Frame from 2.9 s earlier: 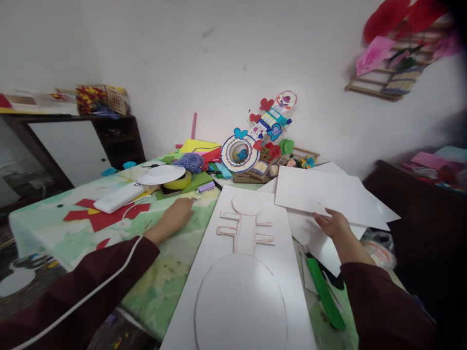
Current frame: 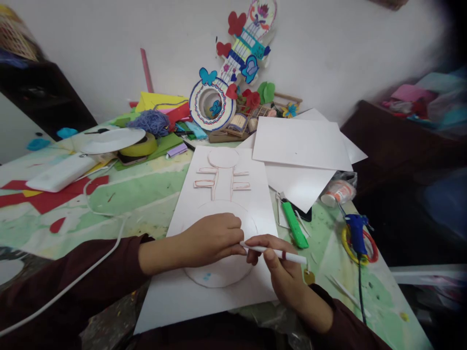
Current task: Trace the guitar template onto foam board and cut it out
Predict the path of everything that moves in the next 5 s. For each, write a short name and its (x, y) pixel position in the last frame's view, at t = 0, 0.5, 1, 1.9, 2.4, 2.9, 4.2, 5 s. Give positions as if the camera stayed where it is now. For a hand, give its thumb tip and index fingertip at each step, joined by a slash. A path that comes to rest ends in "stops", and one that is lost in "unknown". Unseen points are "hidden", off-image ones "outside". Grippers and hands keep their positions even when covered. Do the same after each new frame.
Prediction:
white marker pen: (276, 253) (272, 183) (266, 175) (254, 201) (250, 206) (244, 210) (273, 155) (248, 133)
white guitar-shaped template: (220, 216) (220, 221) (220, 232) (219, 240) (225, 240) (219, 236) (221, 216) (220, 213)
left hand: (247, 253)/(236, 247) (225, 174)/(232, 170) (218, 186)/(229, 181) (225, 182)/(233, 178) (224, 186)/(233, 182) (225, 180)/(232, 178) (218, 170)/(227, 165) (219, 168)/(225, 163)
right hand: (269, 250)/(251, 243) (266, 176)/(261, 171) (262, 176)/(260, 169) (249, 204)/(246, 192) (247, 211)/(243, 198) (244, 216)/(237, 207) (275, 162)/(271, 153) (237, 134)/(235, 142)

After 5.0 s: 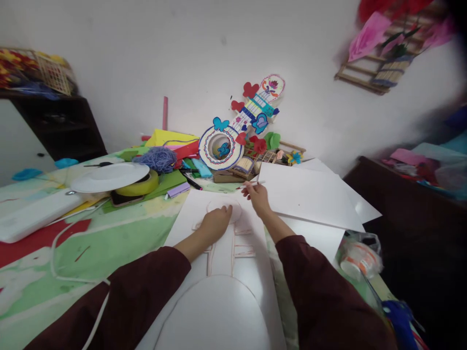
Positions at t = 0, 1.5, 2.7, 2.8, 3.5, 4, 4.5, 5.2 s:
white marker pen: (258, 182) (223, 186) (236, 188) (239, 188) (246, 206) (248, 218) (250, 217) (253, 214)
right hand: (246, 182)/(242, 188) (217, 190)/(217, 194) (230, 190)/(230, 194) (233, 191)/(232, 196) (243, 202)/(244, 205) (242, 215)/(244, 220) (243, 213)/(245, 220) (247, 211)/(247, 214)

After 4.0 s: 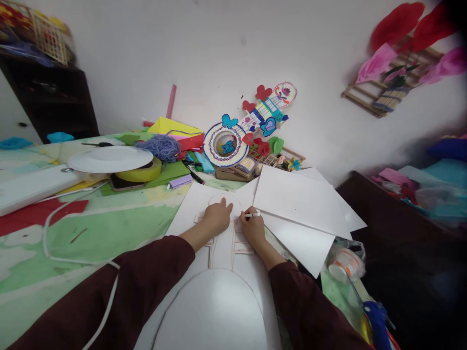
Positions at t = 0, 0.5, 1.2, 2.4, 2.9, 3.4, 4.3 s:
white marker pen: (250, 216) (253, 215) (254, 213) (240, 194) (237, 188) stops
right hand: (243, 213)/(245, 217) (246, 210)/(247, 217) (249, 209)/(248, 212) (234, 192)/(233, 196) (235, 186)/(231, 193) stops

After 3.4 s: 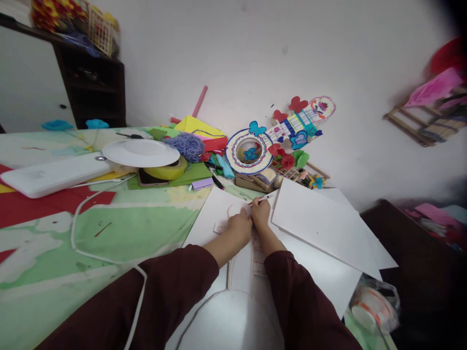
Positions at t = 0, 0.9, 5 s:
white marker pen: (259, 200) (256, 198) (236, 195)
right hand: (256, 198)/(251, 204) (252, 197)/(249, 202) (229, 202)/(230, 204)

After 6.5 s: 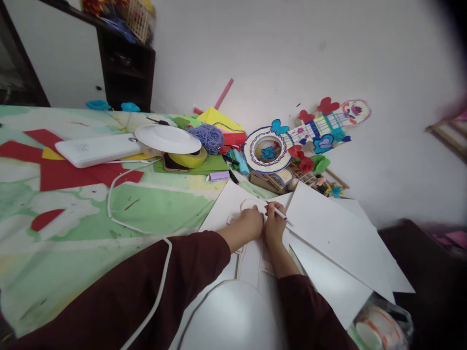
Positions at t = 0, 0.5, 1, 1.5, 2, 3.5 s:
white marker pen: (278, 213) (278, 215) (257, 210) (254, 209) (254, 214) (265, 224)
left hand: (267, 231)/(266, 222) (249, 212)/(255, 210) (245, 207)/(252, 211) (243, 205)/(251, 210) (247, 209)/(254, 210) (249, 220)/(258, 209)
right hand: (274, 204)/(270, 205) (273, 207)/(268, 209) (247, 206)/(247, 210) (246, 206)/(245, 207) (246, 213)/(247, 215) (256, 222)/(258, 227)

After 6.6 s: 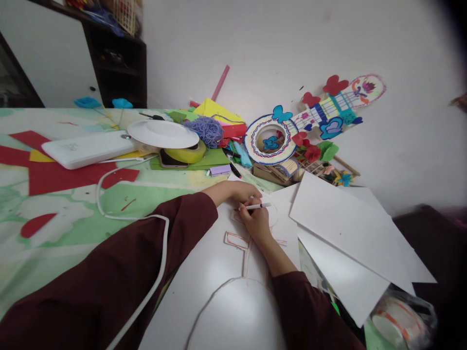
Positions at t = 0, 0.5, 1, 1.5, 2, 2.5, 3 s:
white marker pen: (254, 207) (260, 209) (269, 213) (275, 220) (254, 219) (250, 219) (269, 227)
right hand: (242, 205)/(244, 210) (249, 208)/(251, 213) (258, 213)/(261, 218) (261, 217)/(264, 223) (239, 215)/(241, 220) (239, 216)/(241, 221) (257, 225)/(260, 230)

